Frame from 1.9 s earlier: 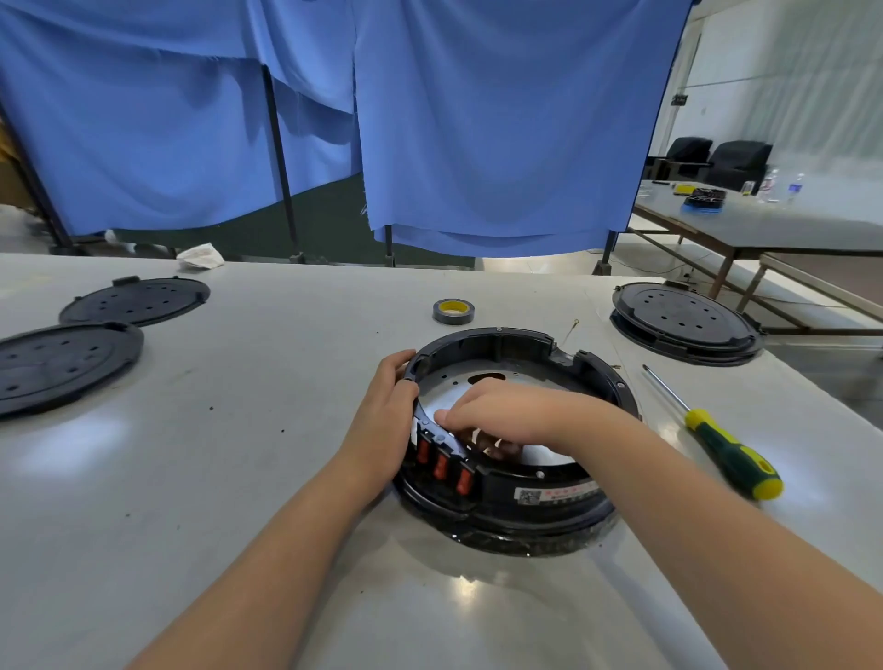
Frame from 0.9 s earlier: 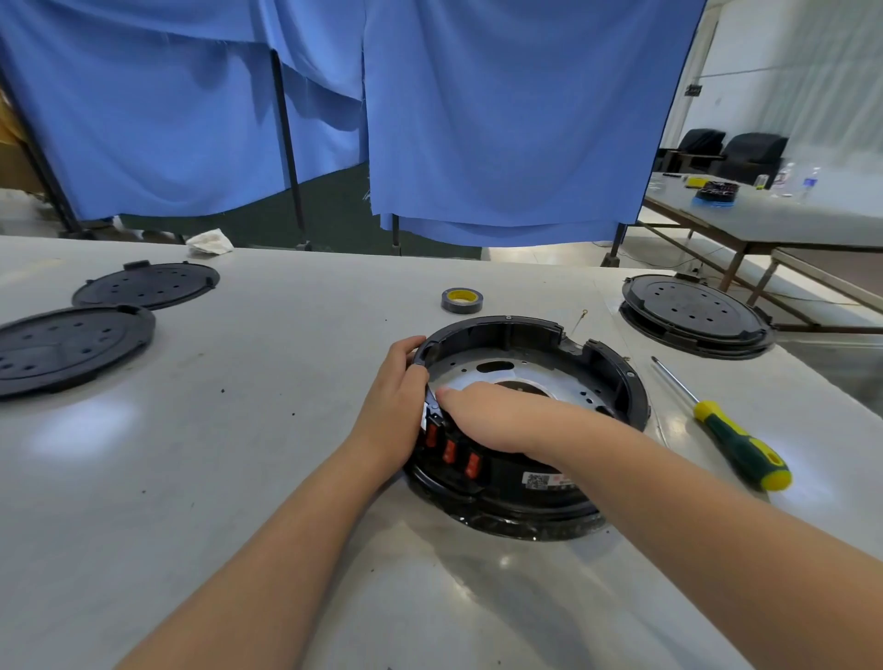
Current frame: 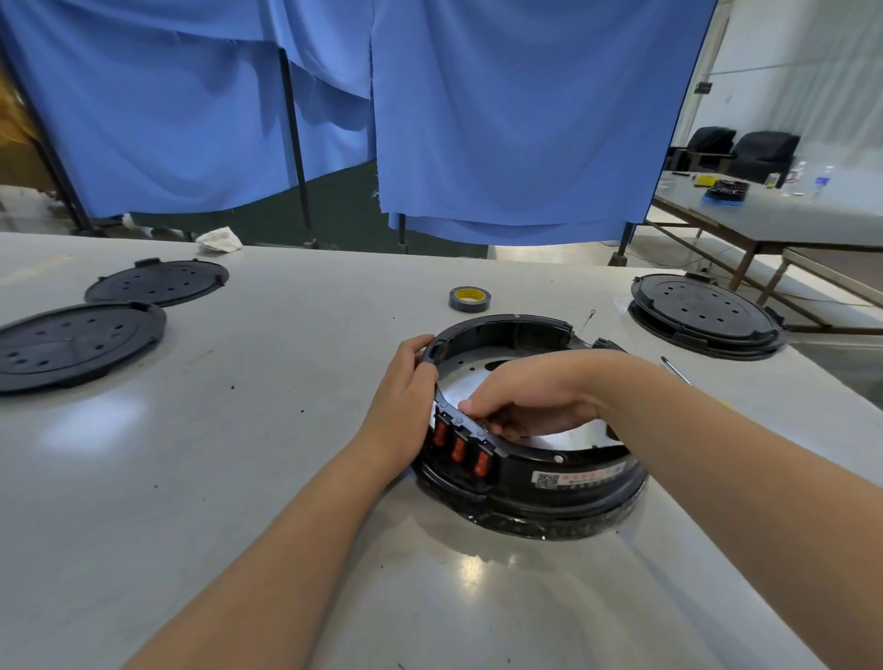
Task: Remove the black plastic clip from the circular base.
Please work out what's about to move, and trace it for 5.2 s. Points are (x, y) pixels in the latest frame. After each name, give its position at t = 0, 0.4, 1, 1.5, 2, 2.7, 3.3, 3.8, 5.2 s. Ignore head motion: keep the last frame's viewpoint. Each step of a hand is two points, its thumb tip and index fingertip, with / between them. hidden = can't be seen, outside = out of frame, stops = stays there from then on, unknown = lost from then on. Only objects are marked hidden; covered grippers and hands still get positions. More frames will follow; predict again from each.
left hand: (427, 369)/(442, 338) (427, 365)/(441, 337) (425, 364)/(438, 334) (425, 366)/(439, 336) (453, 370)/(460, 337) (448, 425)/(443, 333) (447, 428)/(446, 338) (445, 427)/(455, 337) (420, 368)/(418, 339)
right hand: (459, 414)/(477, 427) (455, 408)/(475, 428) (456, 410)/(474, 426) (455, 409)/(473, 428) (448, 396)/(445, 439) (456, 394)/(456, 442) (463, 389)/(461, 434) (443, 403)/(453, 450) (429, 371)/(430, 418)

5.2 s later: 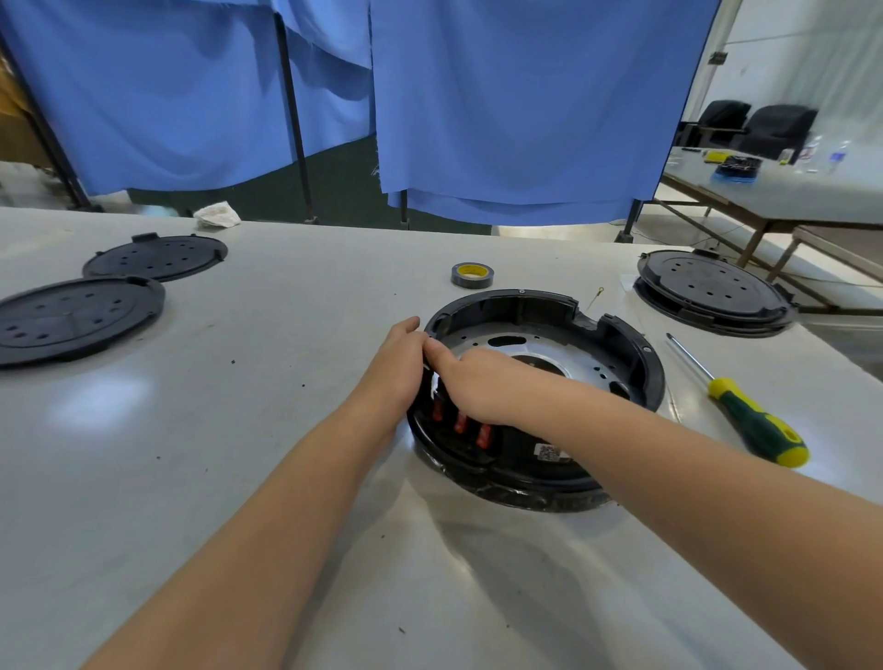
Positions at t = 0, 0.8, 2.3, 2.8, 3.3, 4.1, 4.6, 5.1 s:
black and red plastic clip: (439, 407) (441, 390) (603, 322) (661, 405) hidden hidden hidden hidden
left hand: (422, 342)/(419, 314) (444, 401)/(434, 396) (499, 401)/(490, 379) (493, 400)/(484, 336) (472, 390)/(491, 367) (486, 445)/(479, 341) (489, 443)/(492, 362) (486, 442)/(486, 366)
right hand: (431, 345)/(431, 393) (439, 345)/(457, 422) (609, 309)/(599, 295) (658, 388)/(645, 388) (498, 347)/(495, 377) (459, 374)/(464, 398) (461, 374)/(519, 409) (475, 379)/(495, 409)

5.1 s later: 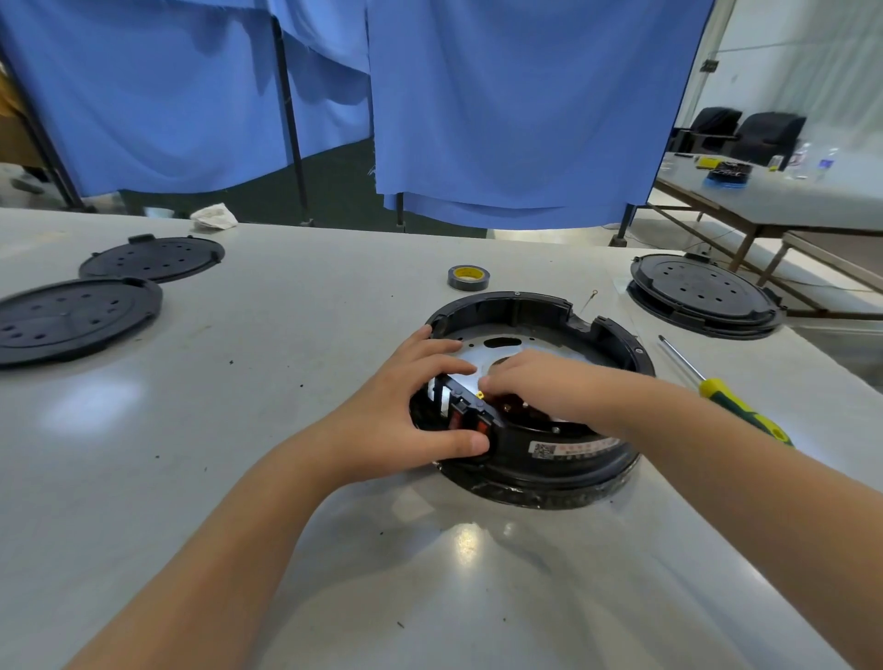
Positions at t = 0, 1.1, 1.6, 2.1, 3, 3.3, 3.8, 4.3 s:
left hand: (483, 441)/(483, 366) (483, 441)/(482, 368) (481, 442)/(481, 371) (482, 442)/(481, 369) (483, 440)/(485, 370) (483, 441)/(483, 371) (480, 431)/(468, 358) (446, 425)/(417, 431)
right hand: (471, 379)/(491, 408) (466, 393)/(494, 417) (440, 394)/(443, 413) (441, 396)/(449, 417) (457, 378)/(481, 417) (451, 391)/(468, 411) (453, 387)/(465, 427) (449, 382)/(478, 433)

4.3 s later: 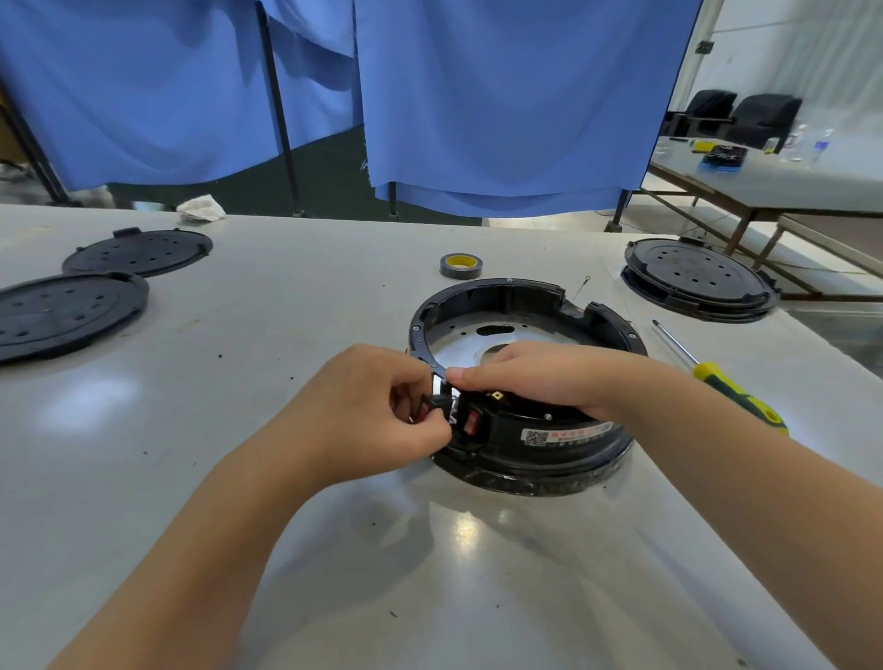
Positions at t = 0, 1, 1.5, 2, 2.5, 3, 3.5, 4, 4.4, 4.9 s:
black and red plastic clip: (444, 405) (669, 347) (651, 375) hidden hidden hidden (655, 374) stops
left hand: (436, 414)/(407, 421) (509, 422)/(470, 391) (485, 384)/(470, 396) (496, 442)/(474, 389) (486, 434)/(473, 382) (485, 429)/(472, 386) stops
right hand: (439, 371)/(470, 422) (674, 336)/(673, 333) (658, 351)/(657, 356) (477, 355)/(475, 380) (463, 383)/(487, 413) (472, 395)/(494, 415) (468, 371)/(462, 377) (468, 351)/(468, 379) (470, 354)/(483, 394) (471, 356)/(479, 382)

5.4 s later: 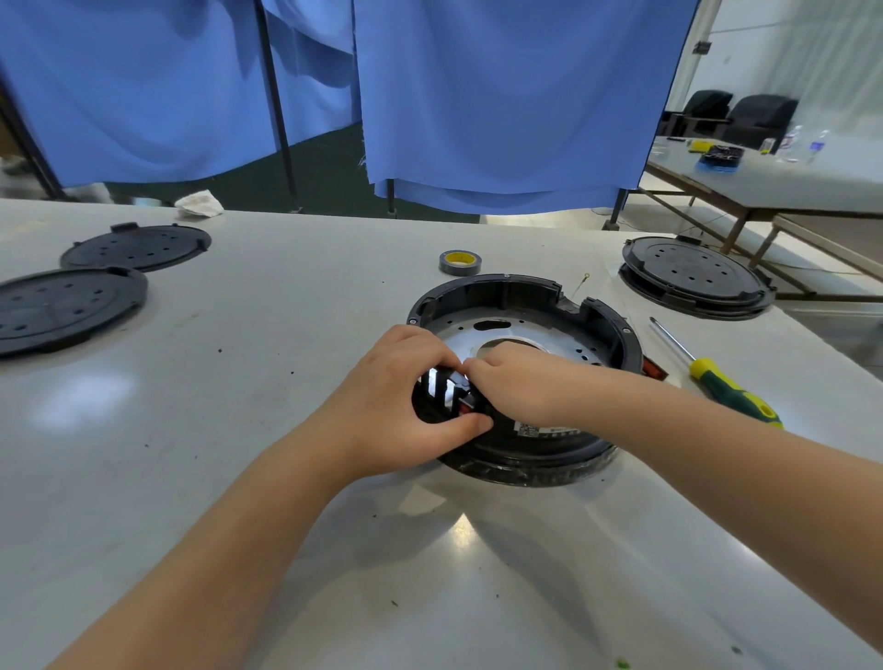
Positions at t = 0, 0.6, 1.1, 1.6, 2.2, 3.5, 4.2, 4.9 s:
black circular base with metal plate: (526, 378) (525, 379) (524, 377) (524, 377) (525, 375) (516, 373) (507, 372) (490, 338)
black and red plastic clip: (466, 405) (465, 404) (469, 405) (468, 404) (465, 347) (672, 362) stops
left hand: (485, 418)/(465, 380) (483, 419)/(464, 376) (478, 424)/(441, 427) (466, 424)/(431, 425) (477, 365)/(465, 373) (513, 424)/(454, 393) (513, 430)/(484, 356) (463, 371)/(454, 284)
right hand: (470, 365)/(478, 396) (463, 350)/(485, 382) (475, 342)/(491, 381) (464, 351)/(493, 395) (469, 339)/(467, 331) (656, 327)/(638, 316) (557, 350)/(573, 400) (598, 237)/(564, 237)

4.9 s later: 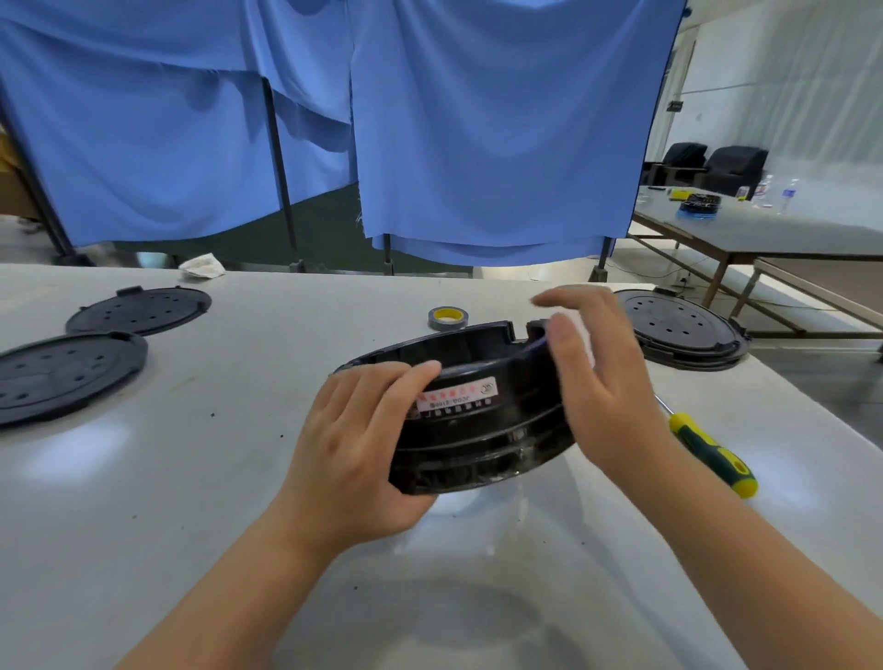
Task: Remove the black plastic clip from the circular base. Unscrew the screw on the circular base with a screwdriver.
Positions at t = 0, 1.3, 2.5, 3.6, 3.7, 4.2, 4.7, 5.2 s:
black circular base with metal plate: (462, 407) (503, 418) (502, 445) (468, 519) (470, 523) (486, 489) stops
green and yellow screwdriver: (698, 442) hidden (695, 438) (585, 389) (581, 395) (558, 398) (495, 409) (475, 360)
left hand: (439, 438)/(428, 358) (400, 386)/(413, 435) (379, 428)/(388, 442) (343, 428)/(365, 428) (344, 435)/(361, 432) (371, 410)/(368, 428) (420, 418)/(424, 393) (386, 384)/(401, 383)
right hand: (555, 315)/(528, 312) (597, 382)/(599, 398) (680, 430)/(689, 415) (565, 377)/(570, 366) (558, 383)/(562, 373) (553, 410)/(552, 389) (492, 422)/(490, 403) (529, 385)/(516, 332)

